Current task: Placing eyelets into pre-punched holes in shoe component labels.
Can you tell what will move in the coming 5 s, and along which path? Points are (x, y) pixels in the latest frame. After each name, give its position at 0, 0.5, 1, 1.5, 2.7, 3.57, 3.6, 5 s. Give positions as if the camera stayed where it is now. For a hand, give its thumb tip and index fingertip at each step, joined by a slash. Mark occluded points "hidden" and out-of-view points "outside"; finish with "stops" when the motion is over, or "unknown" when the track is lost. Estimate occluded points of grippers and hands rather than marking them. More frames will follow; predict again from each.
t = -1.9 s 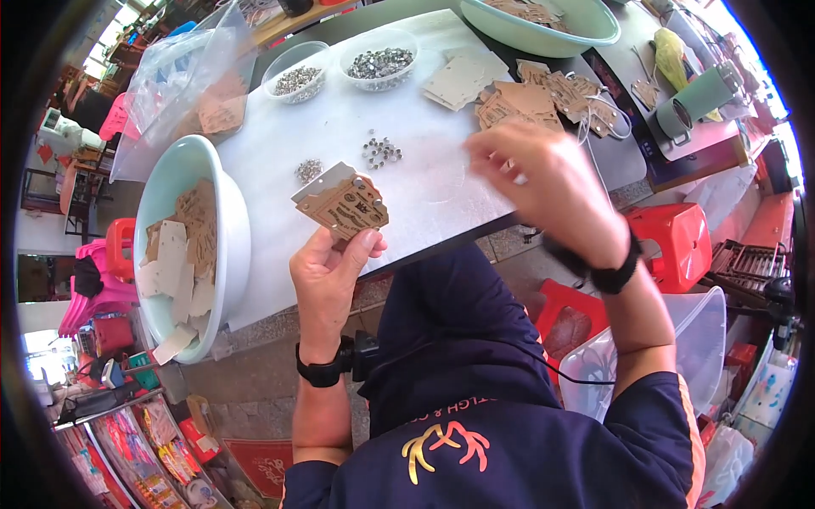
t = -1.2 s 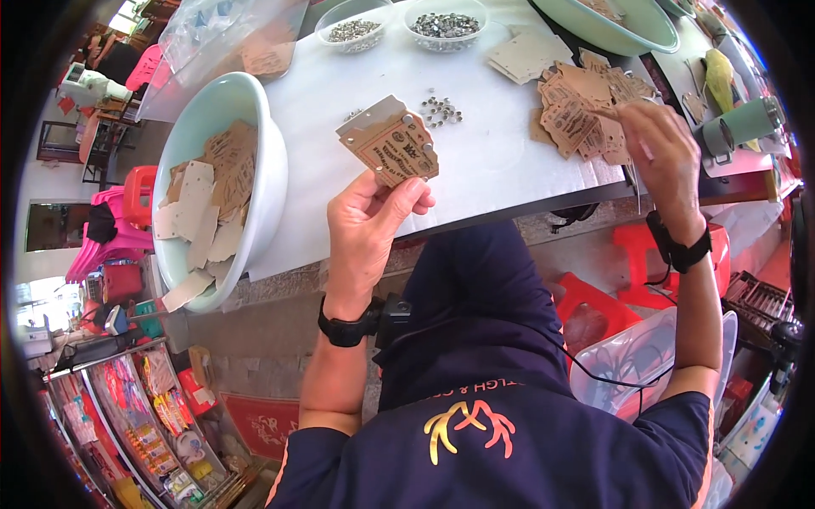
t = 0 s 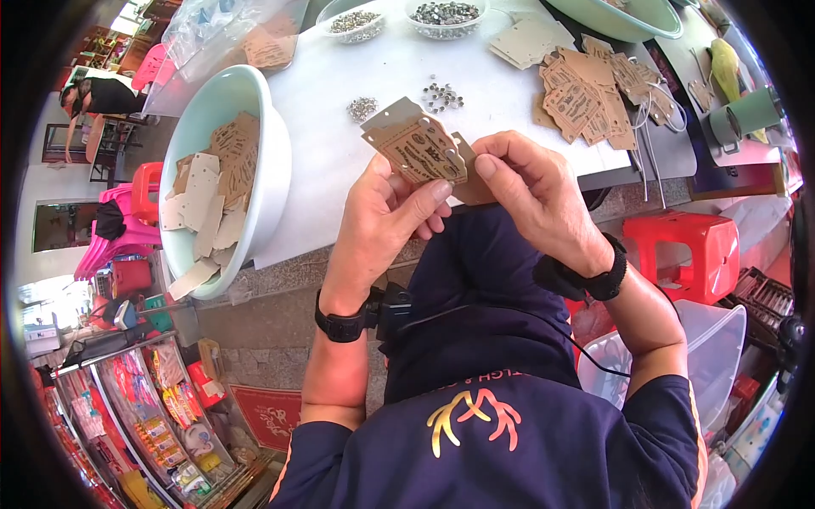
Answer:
riveted brown and grey label stack: (415, 144) (425, 146) (428, 154) (430, 159) (430, 169) (412, 142) (407, 141) (434, 99)
brown printed label with punched holes: (474, 178) (469, 209) (473, 211) (478, 216) (471, 223) (476, 186) (474, 183) (471, 169)
left hand: (444, 186)/(432, 166) (451, 192)/(436, 138) (456, 199)/(448, 154) (456, 201)/(451, 160) (457, 208)/(463, 179) (424, 166)/(433, 135) (415, 159)/(427, 130) (443, 168)/(434, 139)
right hand: (483, 167)/(474, 161) (472, 187)/(462, 175) (471, 195)/(466, 185) (472, 197)/(468, 189) (471, 213)/(467, 180) (484, 179)/(461, 143) (488, 177)/(464, 141) (493, 131)/(484, 131)

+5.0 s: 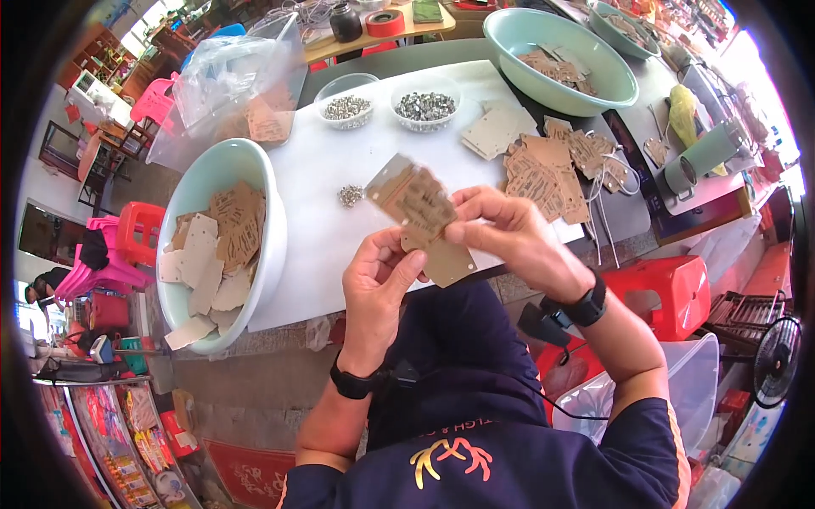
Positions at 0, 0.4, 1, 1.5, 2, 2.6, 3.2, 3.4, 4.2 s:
riveted brown and grey label stack: (411, 197) (557, 47) hidden hidden hidden hidden hidden hidden hidden
brown printed label with punched holes: (441, 255) (431, 247) (428, 240) (395, 250) (399, 249) (398, 248) (399, 249) (400, 249) (389, 256)
grey backing card with punched holes: hidden hidden (487, 132) (487, 132) (486, 129) (508, 94) (511, 175) (512, 191) (431, 224)
left hand: (418, 255)/(411, 229) (410, 252)/(406, 233) (403, 245)/(401, 234) (378, 247)/(399, 238) (382, 249)/(401, 237) (383, 249)/(401, 239) (384, 249)/(399, 241) (385, 249)/(401, 240) (373, 254)/(388, 240)
right hand: (459, 224)/(452, 223) (575, 57)/(561, 58) (463, 247)/(461, 258) (470, 180)/(473, 175) (486, 146)/(493, 123) (538, 92)/(530, 71) (539, 151)/(523, 146) (531, 163)/(520, 154) (469, 222)/(462, 223)

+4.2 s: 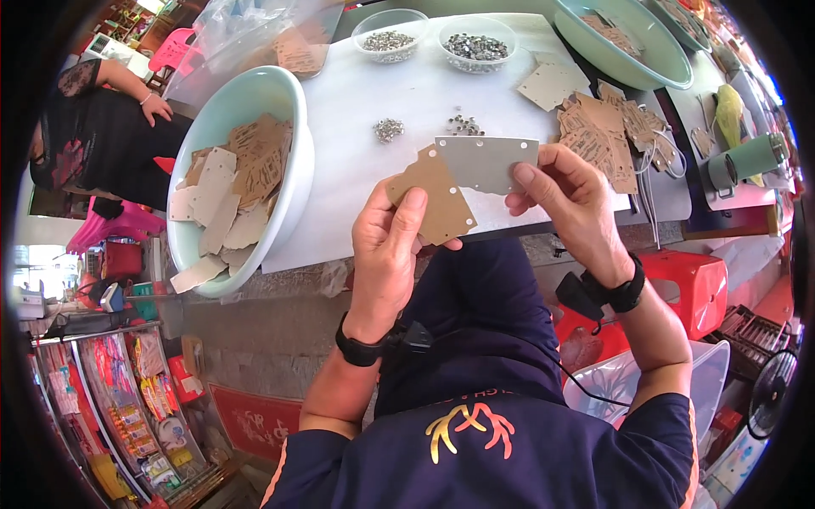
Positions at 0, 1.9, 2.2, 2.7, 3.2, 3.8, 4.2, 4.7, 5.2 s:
brown printed label with punched holes: (432, 196) (457, 175) (460, 177) (457, 191) (479, 188) (467, 194) (468, 234) (515, 273) (573, 226)
grey backing card with punched holes: (488, 164) (484, 194) (464, 172) (446, 196) (430, 200) (454, 184) (447, 232) (493, 285) (559, 239)
left hand: (414, 192)/(432, 179) (454, 221)/(464, 178) (464, 223)/(436, 174) (405, 188)/(436, 181) (399, 185)/(432, 178) (416, 186)/(442, 173) (430, 219)/(450, 218) (505, 292)/(492, 271) (520, 305)/(510, 294)
right hand: (524, 170)/(515, 171) (509, 173)/(472, 163) (501, 177)/(473, 167) (495, 179)/(475, 179) (519, 173)/(503, 167) (501, 178)/(502, 181) (502, 220)/(510, 226) (529, 296)/(545, 287) (617, 202)/(592, 176)

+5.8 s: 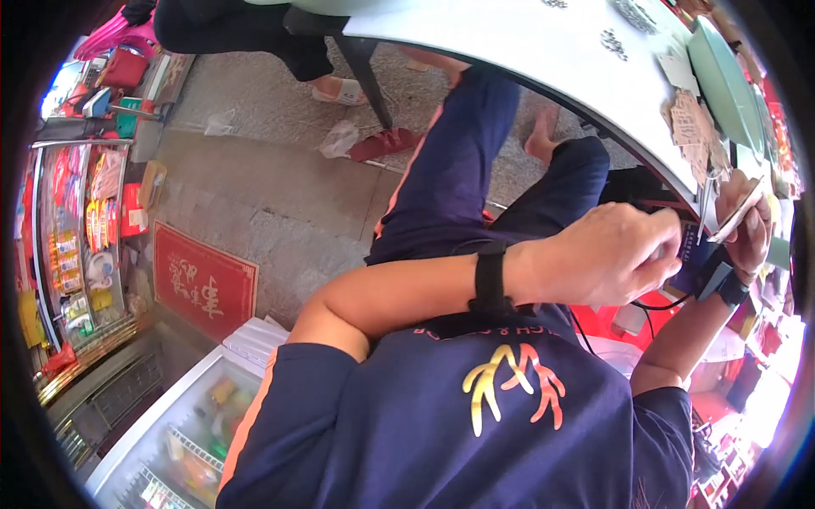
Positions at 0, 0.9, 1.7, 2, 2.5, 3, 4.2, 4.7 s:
brown printed label with punched holes: (735, 207) (713, 206) (693, 184) (675, 184) (667, 197) (633, 155) (661, 109) (621, 78)
grey backing card with punched holes: (740, 213) (717, 210) (696, 185) (677, 185) (669, 197) (630, 151) (662, 116) (623, 86)
left hand: (667, 269)/(661, 252) (652, 286)/(648, 270) (674, 204)/(667, 190) (651, 189)/(642, 177) (653, 194)/(642, 182) (610, 114)/(613, 124) (672, 95)/(671, 92) (613, 66)/(626, 56)
right hand: (754, 214)/(738, 209) (733, 207)/(715, 200) (691, 198)/(697, 143) (684, 193)/(682, 164) (677, 199)/(667, 188) (649, 164)/(629, 165) (697, 123)/(672, 127) (653, 102)/(634, 111)

